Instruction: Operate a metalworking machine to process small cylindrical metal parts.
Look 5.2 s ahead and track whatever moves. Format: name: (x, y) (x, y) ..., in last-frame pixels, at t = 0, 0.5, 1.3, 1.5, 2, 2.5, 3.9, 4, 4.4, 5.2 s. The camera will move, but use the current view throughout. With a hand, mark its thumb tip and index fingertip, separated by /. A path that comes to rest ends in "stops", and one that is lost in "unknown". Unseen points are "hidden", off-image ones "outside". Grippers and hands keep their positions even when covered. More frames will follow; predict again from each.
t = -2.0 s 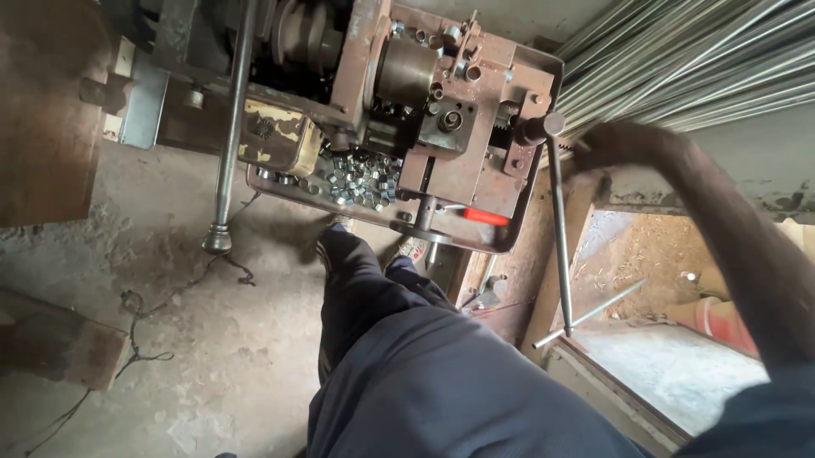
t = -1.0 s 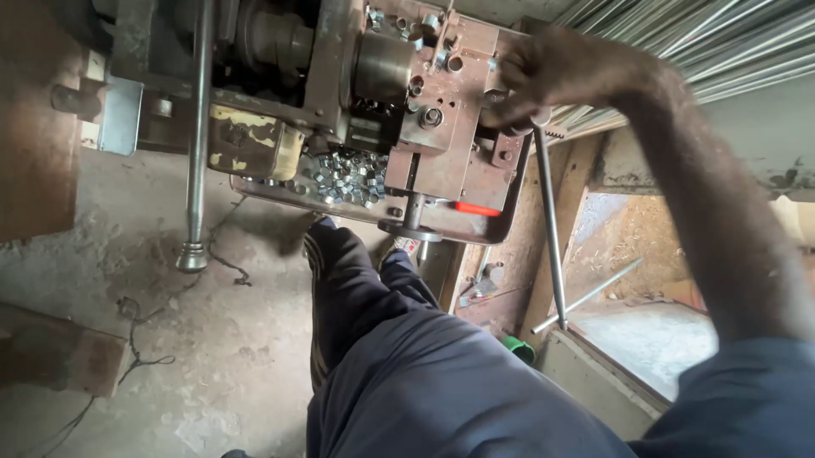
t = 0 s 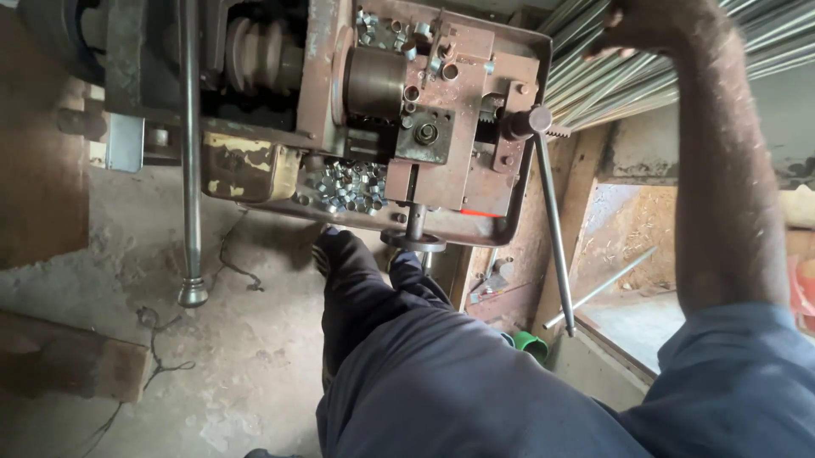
orange plastic handle: (478, 212) (478, 212) (478, 212) (478, 212) (474, 227) (492, 233) (487, 265) (486, 265) (492, 260) (451, 280)
small metal ring: hidden hidden hidden (353, 280) (355, 263) (414, 217) (433, 252) (431, 252) (443, 251) (475, 281)
left hand: (353, 430)/(354, 426) (354, 400)/(359, 399) (325, 305)/(314, 294) (354, 288)/(349, 267) (345, 262)/(356, 252) (407, 232)/(405, 207) (431, 265)/(435, 239) (431, 268)/(435, 241) (442, 272)/(443, 234) (476, 296)/(477, 264)

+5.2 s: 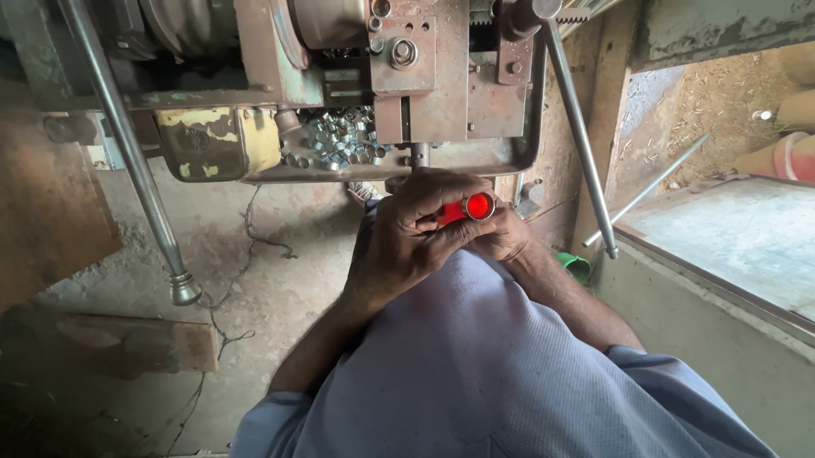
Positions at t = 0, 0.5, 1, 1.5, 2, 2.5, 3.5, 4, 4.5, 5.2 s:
orange plastic handle: (461, 210) (475, 189) (482, 206) (485, 207) (478, 212) (473, 217) (514, 189) (497, 152) (476, 133) (476, 133)
small metal ring: (479, 206) (445, 188) (428, 199) (435, 200) (432, 206) (432, 211) (324, 207) hidden hidden hidden
left hand: (483, 223)/(479, 185) (444, 209)/(442, 167) (435, 213)/(430, 181) (440, 219)/(437, 185) (435, 221)/(433, 189) (439, 229)/(436, 193) (339, 211)/(329, 193) (357, 159)/(340, 144) (362, 265)/(365, 267) (171, 314)/(158, 299)
right hand: (471, 219)/(442, 193) (488, 207)/(473, 180) (492, 223)/(500, 195) (489, 224)/(494, 191) (485, 225)/(487, 197) (471, 232)/(474, 195) (503, 195)/(527, 205) (497, 144)/(487, 156) (481, 226)/(481, 222) outside

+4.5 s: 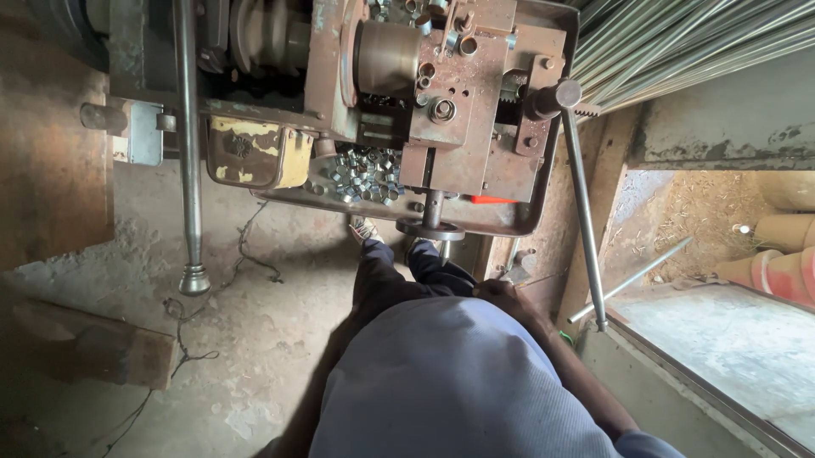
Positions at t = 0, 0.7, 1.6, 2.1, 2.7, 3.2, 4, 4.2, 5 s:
long steel lever with knob: (189, 117) (189, 117) (180, 43) (194, 47) (198, 40) (203, 29) (212, 35) stops
left hand: (354, 303)/(356, 307) (182, 311)/(172, 294) (196, 203)/(167, 173) (203, 205)/(165, 177) (219, 204)/(175, 176) (236, 196)/(199, 166) (251, 196)/(215, 164) stops
right hand: (478, 288)/(478, 283) (498, 68)/(493, 49) outside outside (509, 79)/(516, 72) (507, 83)/(516, 71) (519, 126)/(514, 127) (488, 103)/(504, 107) (583, 144)/(541, 162)

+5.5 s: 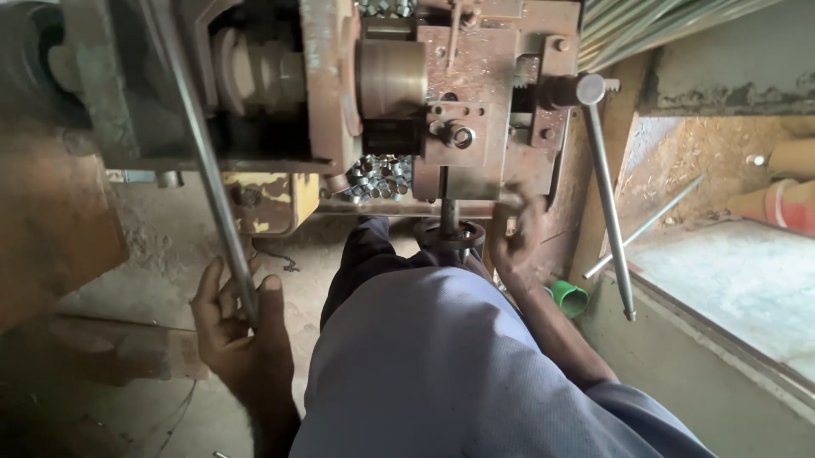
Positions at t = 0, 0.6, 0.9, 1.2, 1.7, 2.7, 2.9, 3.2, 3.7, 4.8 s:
long steel lever with knob: (204, 153) (164, 152) (168, 150) (170, 147) (164, 144) (152, 162) (116, 168) (91, 168) (91, 133) (88, 138)
left hand: (274, 282)/(223, 261) (262, 292)/(199, 234) (222, 292)/(190, 228) (219, 294)/(190, 226) (223, 295)/(212, 239) (186, 308)/(188, 274) (95, 303)/(94, 300) (16, 335)/(4, 324) outside (60, 317)/outside
right hand: (501, 203)/(512, 188) (347, 143)/(339, 109) (363, 123)/(368, 109) (379, 124)/(381, 108) (358, 256)/(373, 252) (437, 235)/(438, 233) (434, 236)/(434, 226) (415, 239)/(413, 229) (421, 233)/(410, 223) (409, 242)/(416, 238)

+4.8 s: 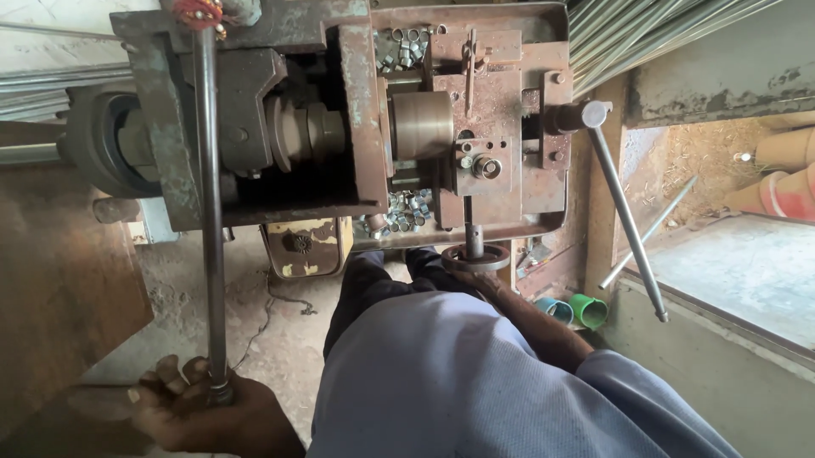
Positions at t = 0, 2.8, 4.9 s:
long steel lever with knob: (211, 204) hidden (146, 216)
right hand: (446, 264)/(452, 260) (461, 293)/(453, 285) (535, 256)/(500, 259)

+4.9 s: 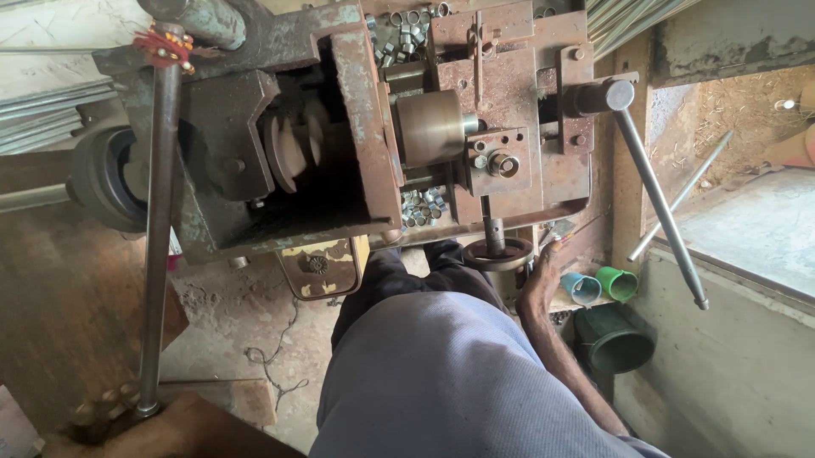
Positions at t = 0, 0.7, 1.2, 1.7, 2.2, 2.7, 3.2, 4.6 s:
long steel lever with knob: (158, 229) (161, 231) (165, 233) (185, 231) (174, 236) stops
right hand: (560, 244)/(522, 247) (553, 241)/(522, 251) (522, 266)/(509, 263) (499, 258)/(488, 252) (515, 265)/(511, 257) (553, 251)/(524, 247) (556, 243)/(527, 252) (499, 277)/(491, 259)

